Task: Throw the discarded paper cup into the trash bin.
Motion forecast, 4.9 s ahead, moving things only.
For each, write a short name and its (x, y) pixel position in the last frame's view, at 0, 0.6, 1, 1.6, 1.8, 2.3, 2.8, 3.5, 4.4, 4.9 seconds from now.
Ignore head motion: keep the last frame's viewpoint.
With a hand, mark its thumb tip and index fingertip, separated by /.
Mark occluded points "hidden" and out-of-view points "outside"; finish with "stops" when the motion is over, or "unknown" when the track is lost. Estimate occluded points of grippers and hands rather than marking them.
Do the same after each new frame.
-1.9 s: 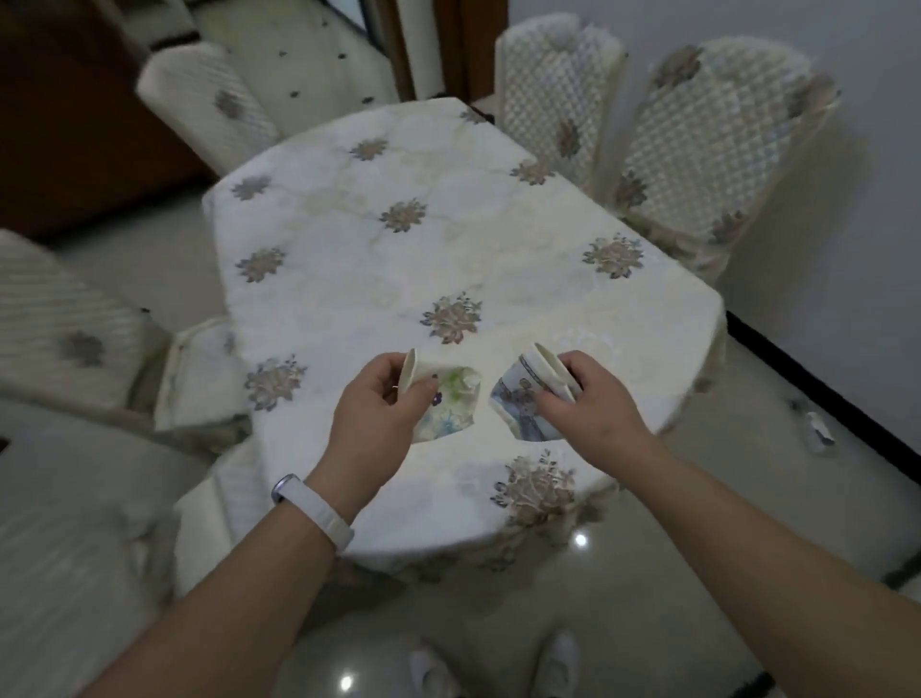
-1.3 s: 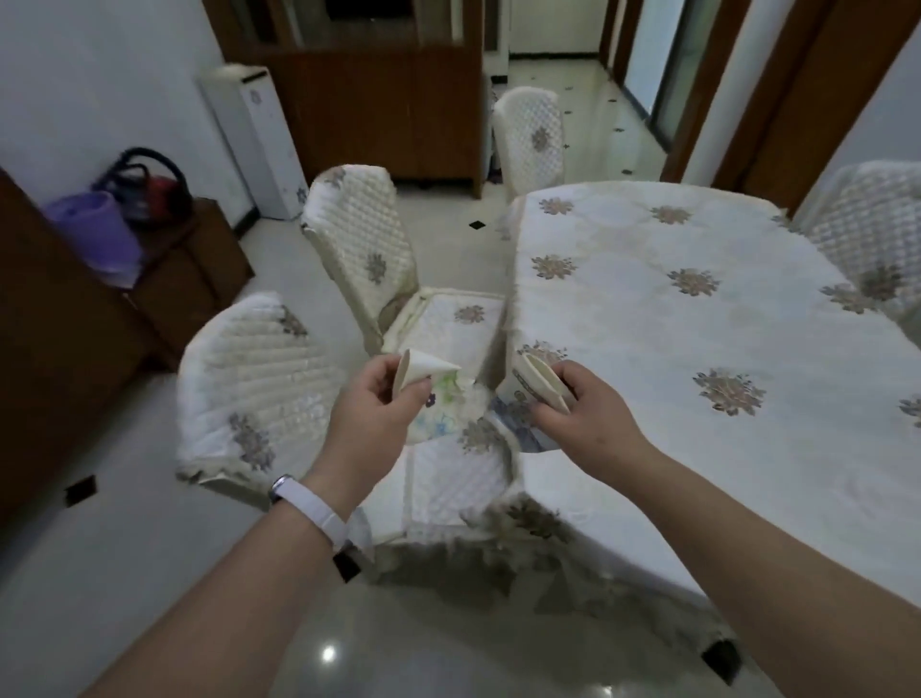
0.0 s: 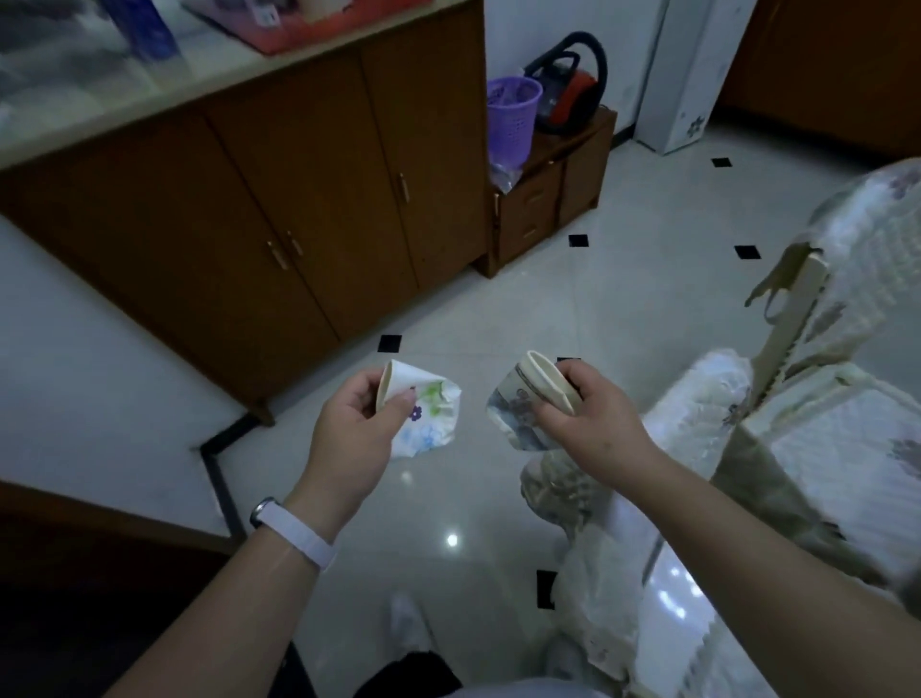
crushed paper cup with colorful flowers: (422, 409) (310, 261) (328, 218) (452, 102) (484, 89) (553, 35) (618, 31) outside outside outside
crushed paper cup with blue-gray pattern: (530, 402) (393, 269) (419, 214) (519, 103) (543, 93) (593, 46) (656, 55) (802, 25) outside outside
left hand: (405, 392)/(409, 379) (303, 251)/(301, 242) (322, 207)/(323, 199) (449, 91)/(452, 84) (482, 81)/(484, 74) (555, 27)/(556, 21) (621, 23)/(624, 17) outside outside outside
right hand: (539, 403)/(541, 390) (404, 273)/(398, 258) (425, 217)/(427, 207) (525, 106)/(526, 98) (549, 95)/(551, 88) (597, 51)/(600, 39) (658, 57)/(665, 51) (806, 27)/(813, 20) outside outside

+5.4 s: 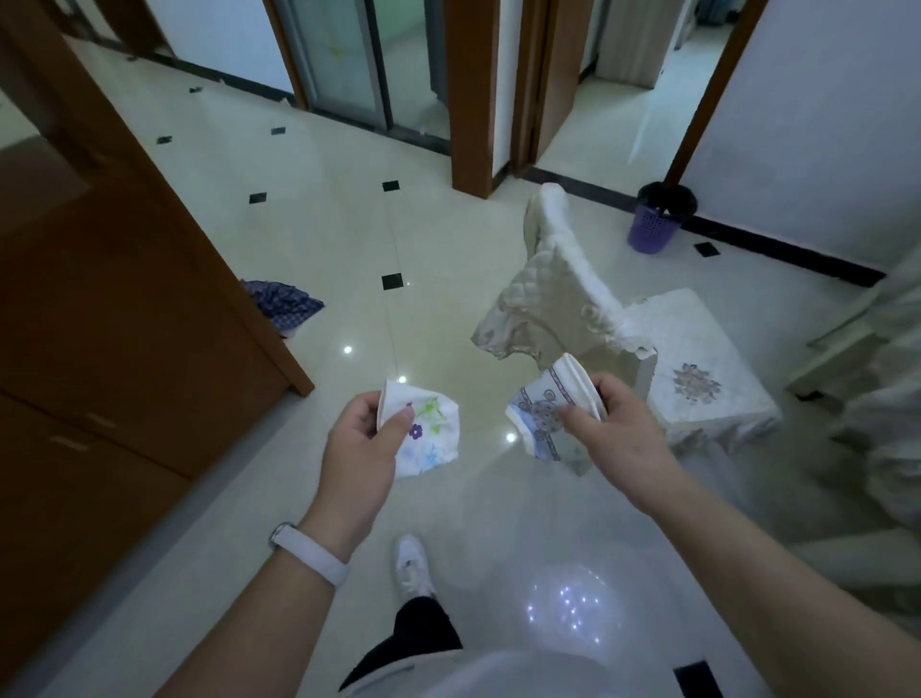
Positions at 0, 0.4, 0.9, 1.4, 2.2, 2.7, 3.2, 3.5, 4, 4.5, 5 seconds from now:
crushed paper cup with colorful flowers: (422, 427) (373, 257) (412, 174) (457, 97) (515, 48) (598, 11) (649, 21) (682, 16) (696, 50) (678, 144) (660, 196)
crushed paper cup with blue-gray pattern: (553, 410) (482, 256) (494, 173) (521, 103) (560, 49) (647, 27) (687, 32) (711, 9) (719, 53) (703, 149) (676, 199)
left hand: (407, 411)/(408, 401) (364, 244)/(365, 236) (406, 162)/(408, 160) (451, 89)/(454, 85) (516, 40)/(519, 38) (600, 4)/(603, 1) (651, 14)/(653, 15) (684, 11)/(686, 10) (699, 47)/(701, 46) (680, 142)/(680, 141) (661, 193)/(662, 193)
right hand: (560, 404)/(564, 395) (478, 247)/(484, 237) (496, 160)/(500, 157) (523, 94)/(527, 90) (564, 50)/(568, 47) (649, 23)/(655, 22) (691, 34)/(695, 32) (712, 14)/(719, 12) (721, 55)/(725, 57) (704, 149)/(707, 152) (677, 198)/(681, 202)

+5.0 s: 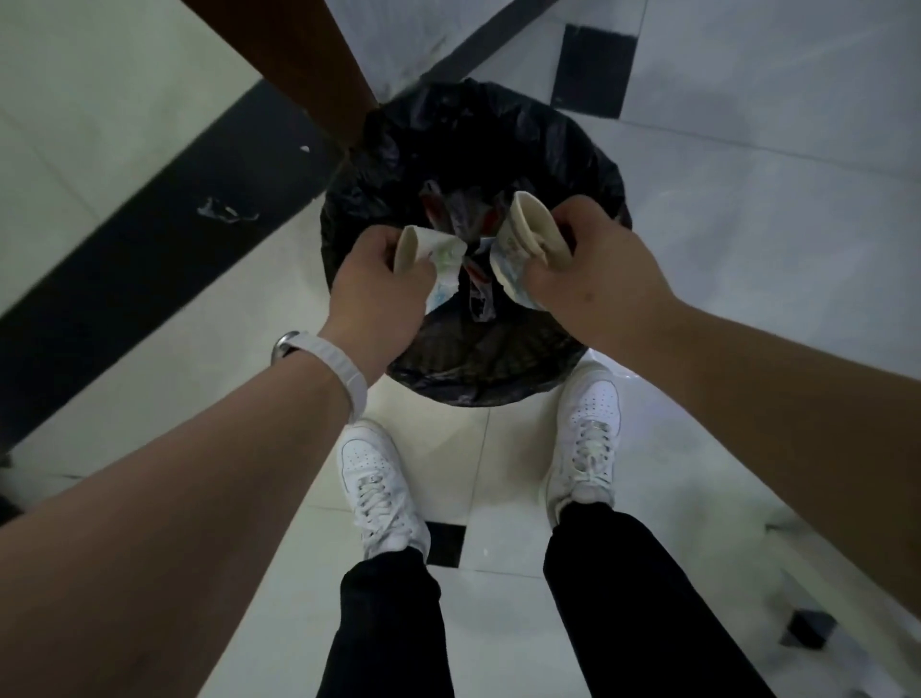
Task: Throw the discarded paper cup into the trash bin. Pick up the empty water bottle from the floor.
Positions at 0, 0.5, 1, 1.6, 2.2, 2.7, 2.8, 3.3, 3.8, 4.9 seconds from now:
crushed paper cup with colorful flowers: (433, 265) (435, 221) hidden hidden hidden hidden hidden hidden hidden hidden
crushed paper cup with blue-gray pattern: (525, 250) (476, 241) hidden hidden hidden hidden hidden hidden hidden hidden
left hand: (424, 255)/(415, 239) (426, 263)/(408, 177) unknown
right hand: (528, 254)/(549, 235) (580, 255)/(599, 203) unknown

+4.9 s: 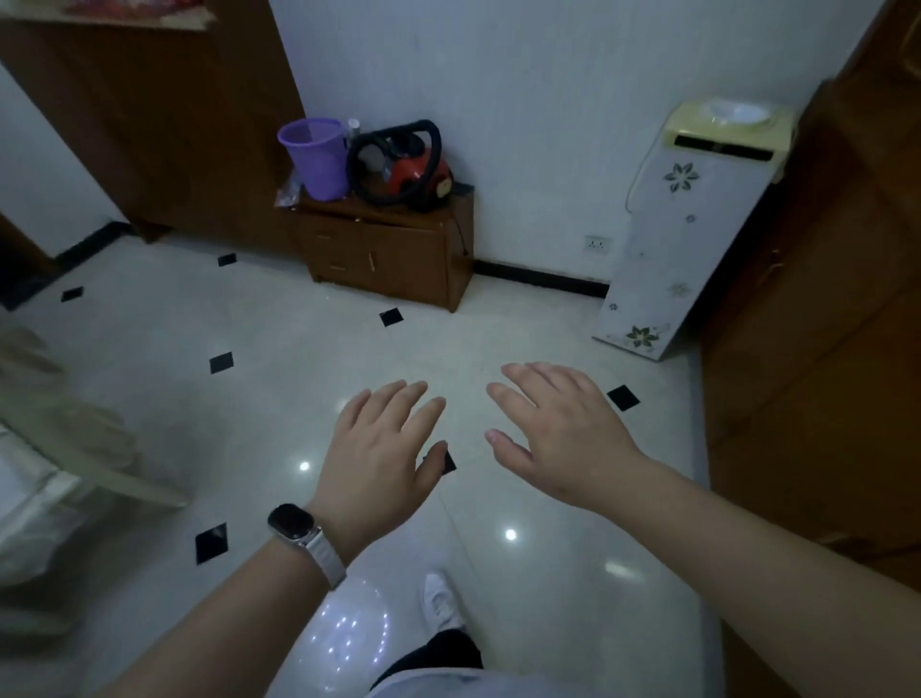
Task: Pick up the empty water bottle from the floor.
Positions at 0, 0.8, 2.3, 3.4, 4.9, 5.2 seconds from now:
left hand: (436, 443)/(431, 405) (388, 198)/(386, 183) (84, 142)/(74, 137) outside outside outside
right hand: (498, 429)/(506, 392) (418, 188)/(420, 179) (114, 117)/(114, 118) outside outside outside

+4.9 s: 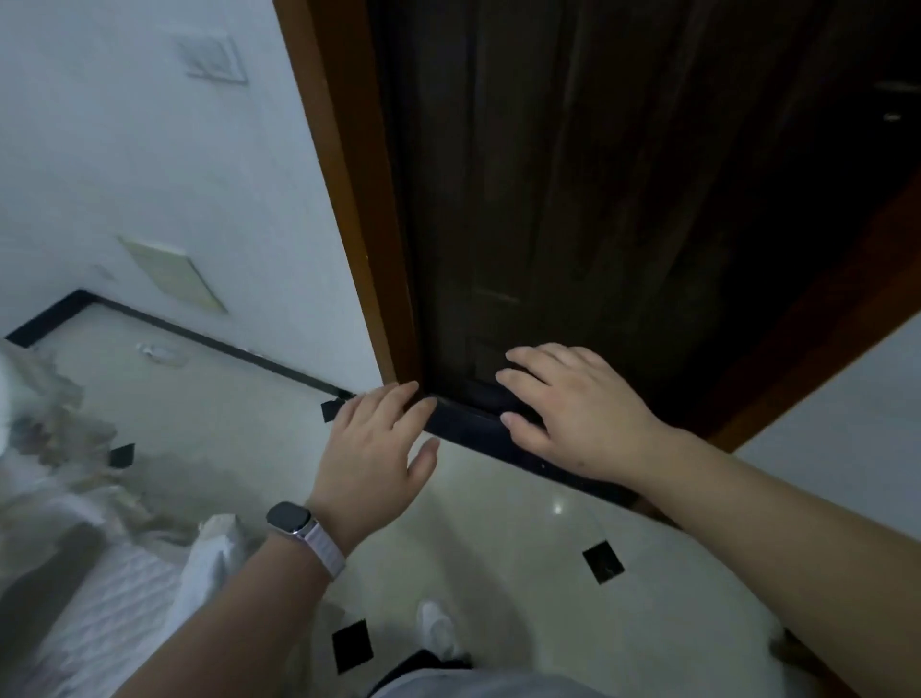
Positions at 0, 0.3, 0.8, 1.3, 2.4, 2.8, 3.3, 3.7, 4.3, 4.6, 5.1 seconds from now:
clear water bottle with white cap and red-white label: (160, 354) (160, 354) (160, 354) (160, 354) (160, 354) (160, 354) (160, 354) (160, 354) (160, 354) (157, 354) (84, 321)
left hand: (431, 440)/(426, 407) (368, 330)/(363, 306) (287, 264)/(271, 252) (193, 258)/(172, 258) outside outside outside (8, 288)/(5, 292) (115, 356)/(113, 359) (119, 361)/(118, 365) (44, 335)/(45, 342)
right hand: (508, 417)/(505, 381) (417, 289)/(416, 269) (326, 224)/(320, 217) (233, 215)/(225, 213) (32, 204)/(36, 204) outside (0, 222)/(12, 223) (59, 274)/(65, 272) (136, 346)/(142, 339) (146, 357)/(158, 348) (73, 324)/(80, 316)

